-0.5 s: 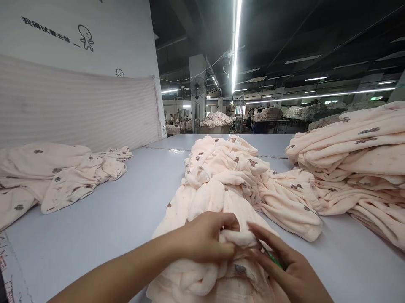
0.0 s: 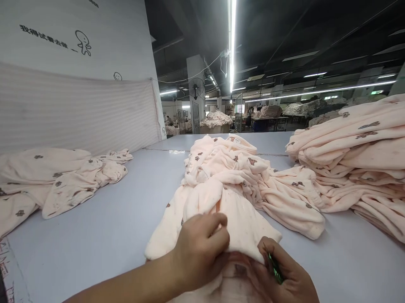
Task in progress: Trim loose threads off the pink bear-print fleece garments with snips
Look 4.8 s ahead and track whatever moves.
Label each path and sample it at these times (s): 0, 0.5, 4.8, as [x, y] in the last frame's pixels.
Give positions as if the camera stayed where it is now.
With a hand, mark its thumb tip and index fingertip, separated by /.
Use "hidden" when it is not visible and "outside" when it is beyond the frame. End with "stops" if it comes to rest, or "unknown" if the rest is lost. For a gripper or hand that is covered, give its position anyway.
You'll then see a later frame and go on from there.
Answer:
green-handled thread snips: [303, 253] [337, 247] hidden
pink bear-print fleece garment: [215, 236] [216, 244] [212, 242]
left hand: [227, 241]/[224, 248] [246, 244]/[238, 230] [242, 220]/[248, 233]

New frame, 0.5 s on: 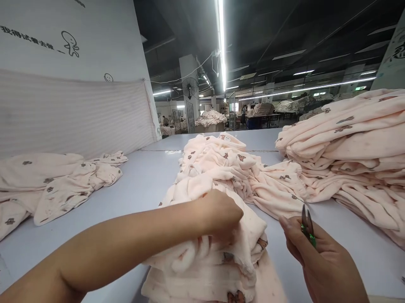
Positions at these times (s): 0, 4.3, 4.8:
pink bear-print fleece garment: [206, 236] [198, 232] [205, 238]
left hand: [233, 234]/[227, 222] [225, 210]/[230, 221] [241, 224]/[242, 220]

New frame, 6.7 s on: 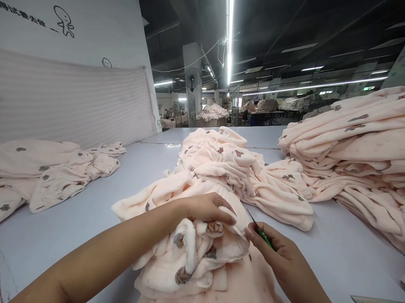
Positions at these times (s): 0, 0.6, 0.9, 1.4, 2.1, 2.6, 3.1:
green-handled thread snips: [261, 232] [256, 239] [256, 244] [239, 228] [288, 234] [288, 234] [274, 236]
pink bear-print fleece garment: [190, 236] [189, 235] [191, 235] [188, 234] [177, 223] [179, 231] [173, 218]
left hand: [234, 226]/[235, 223] [231, 216]/[232, 214] [225, 229]/[228, 218] [219, 215]/[210, 204] [221, 185]/[214, 197] [214, 221]/[221, 229] [185, 280]/[183, 259]
right hand: [247, 227]/[251, 243] [248, 239]/[251, 255] [241, 232]/[240, 228] [241, 231]/[239, 250] [289, 215]/[272, 229] [284, 214]/[272, 228] [269, 215]/[258, 231]

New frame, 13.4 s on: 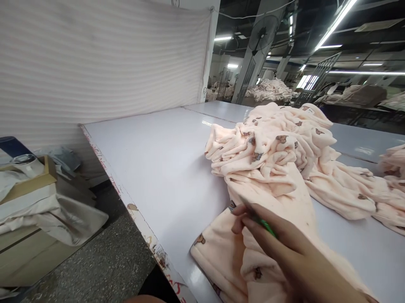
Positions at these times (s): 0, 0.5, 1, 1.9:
green-handled thread snips: hidden [273, 215] [264, 221] [258, 225]

